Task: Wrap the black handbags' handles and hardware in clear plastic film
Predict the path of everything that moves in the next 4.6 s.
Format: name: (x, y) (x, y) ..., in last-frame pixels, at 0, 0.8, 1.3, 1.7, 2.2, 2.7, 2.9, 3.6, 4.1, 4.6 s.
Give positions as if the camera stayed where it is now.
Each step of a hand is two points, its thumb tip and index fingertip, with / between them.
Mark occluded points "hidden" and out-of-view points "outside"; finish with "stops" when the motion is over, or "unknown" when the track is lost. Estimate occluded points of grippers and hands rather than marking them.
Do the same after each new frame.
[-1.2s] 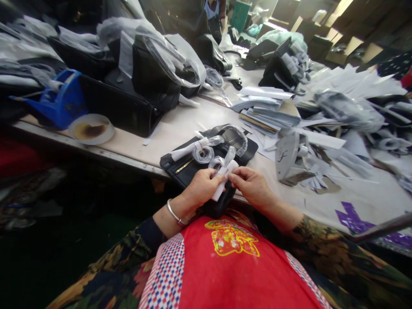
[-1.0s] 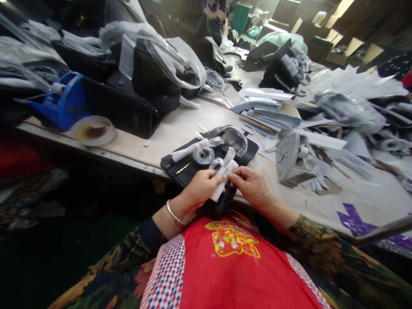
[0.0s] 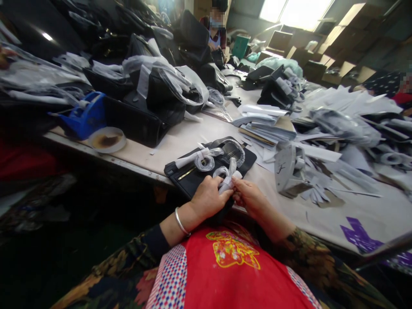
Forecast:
small white strap wrapper: (230, 183) (225, 181) (227, 180) (226, 181) (232, 185) (234, 187) (234, 187) (227, 182) (219, 186) (222, 189)
left hand: (231, 191)/(225, 184) (234, 186)/(225, 187) (234, 182)/(226, 188) (234, 183)/(225, 188) (233, 191)/(223, 188) (231, 191)/(225, 192) (231, 193)/(225, 192) (228, 187)/(222, 189) (228, 182)/(223, 189) (189, 162)/(184, 156)
right hand: (232, 176)/(232, 189) (321, 167)/(318, 172) (311, 176)/(313, 177) (300, 188)/(306, 194) (235, 185)/(237, 191) (228, 184)/(236, 194) (229, 186)/(236, 194) (228, 185)/(233, 187) (227, 179)/(230, 182) (243, 191)/(244, 190)

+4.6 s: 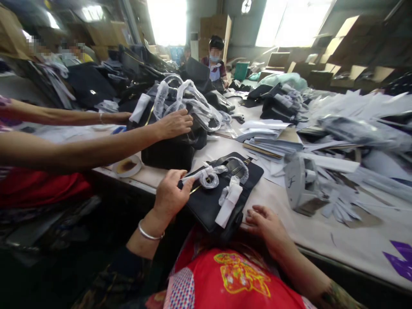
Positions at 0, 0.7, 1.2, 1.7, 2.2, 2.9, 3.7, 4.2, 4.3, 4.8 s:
black handbag: (220, 192) (227, 171) (233, 188) (239, 183) (234, 203) (230, 199) (237, 201) (230, 201) (226, 197) (225, 193)
left hand: (193, 180)/(189, 175) (201, 188)/(202, 187) (256, 264)/(258, 263) (217, 182)/(213, 179) (225, 190)/(223, 174) unknown
right hand: (249, 208)/(251, 207) (279, 173)/(254, 160) (228, 210)/(221, 196) unknown

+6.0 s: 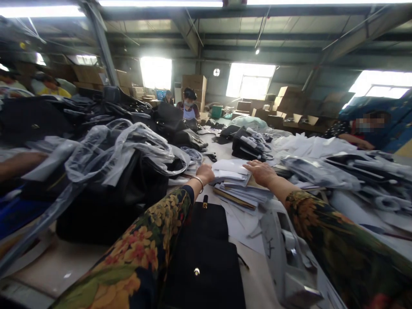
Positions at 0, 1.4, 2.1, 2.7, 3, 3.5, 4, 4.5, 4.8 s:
white tissue sheet: (230, 166) (236, 165) (243, 167) (237, 165) (233, 165) (232, 165) (233, 166) (229, 170) (227, 171)
left hand: (214, 172)/(210, 169) (224, 174)/(225, 175) (244, 174)/(243, 175) (239, 171)/(238, 171) (215, 164)/(216, 166) (209, 177)/(212, 170) (213, 172)/(214, 174) (212, 167)/(211, 170) (209, 169)/(208, 173)

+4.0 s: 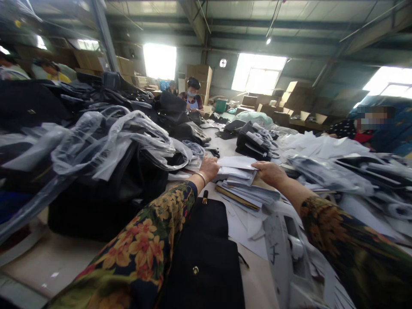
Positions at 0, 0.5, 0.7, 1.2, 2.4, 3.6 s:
black handbag: (201, 260) (201, 260) (201, 260) (201, 260) outside (201, 307)
white tissue sheet: (237, 163) (233, 167) (232, 169) (205, 180) (198, 281) (199, 259)
left hand: (216, 169)/(216, 170) (214, 163)/(213, 166) (212, 165)/(210, 169) (189, 201)/(188, 206) outside (212, 307)/(225, 262)

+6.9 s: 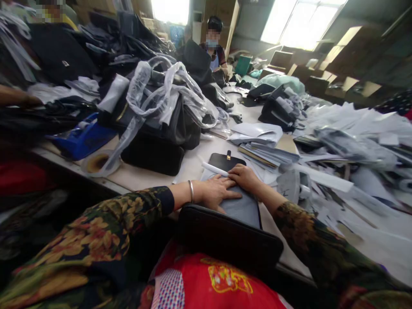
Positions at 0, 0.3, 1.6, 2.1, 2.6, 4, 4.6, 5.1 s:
white tissue sheet: (238, 204) (238, 206) (235, 200) (237, 203) hidden (220, 206) stops
left hand: (225, 217)/(242, 197) (226, 217)/(241, 196) (222, 212)/(232, 182) (221, 212)/(233, 184) unknown
right hand: (229, 175)/(227, 175) (230, 176)/(226, 176) (228, 157)/(230, 155) (232, 173)/(231, 173) (232, 187)/(231, 188) (229, 201)/(225, 199) stops

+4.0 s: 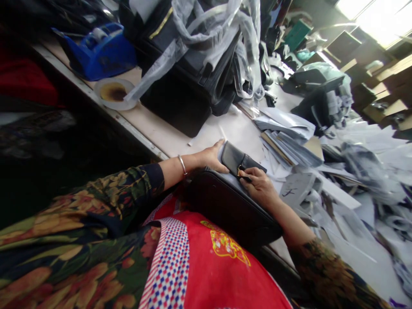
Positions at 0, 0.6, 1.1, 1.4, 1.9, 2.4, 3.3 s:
black handbag: (235, 193) (235, 194) (234, 193) (235, 194) (233, 193) (262, 150) (336, 95)
white tissue sheet: (230, 180) (230, 180) (231, 179) (238, 182) (232, 182) (258, 161) (335, 97)
white foam roll: hidden hidden hidden hidden (230, 138) (276, 118) (376, 48)
left hand: (227, 173)/(222, 139) (226, 173)/(223, 140) (226, 173)/(222, 140) (225, 172)/(221, 140) (238, 151)/(233, 161) (260, 130)/(253, 134) (352, 55)/(335, 64)
right hand: (242, 179)/(237, 176) (238, 180)/(235, 176) (241, 179)/(235, 176) (250, 179)/(247, 172) (262, 188)/(254, 193) (291, 156)/(280, 155) (374, 86)/(358, 87)

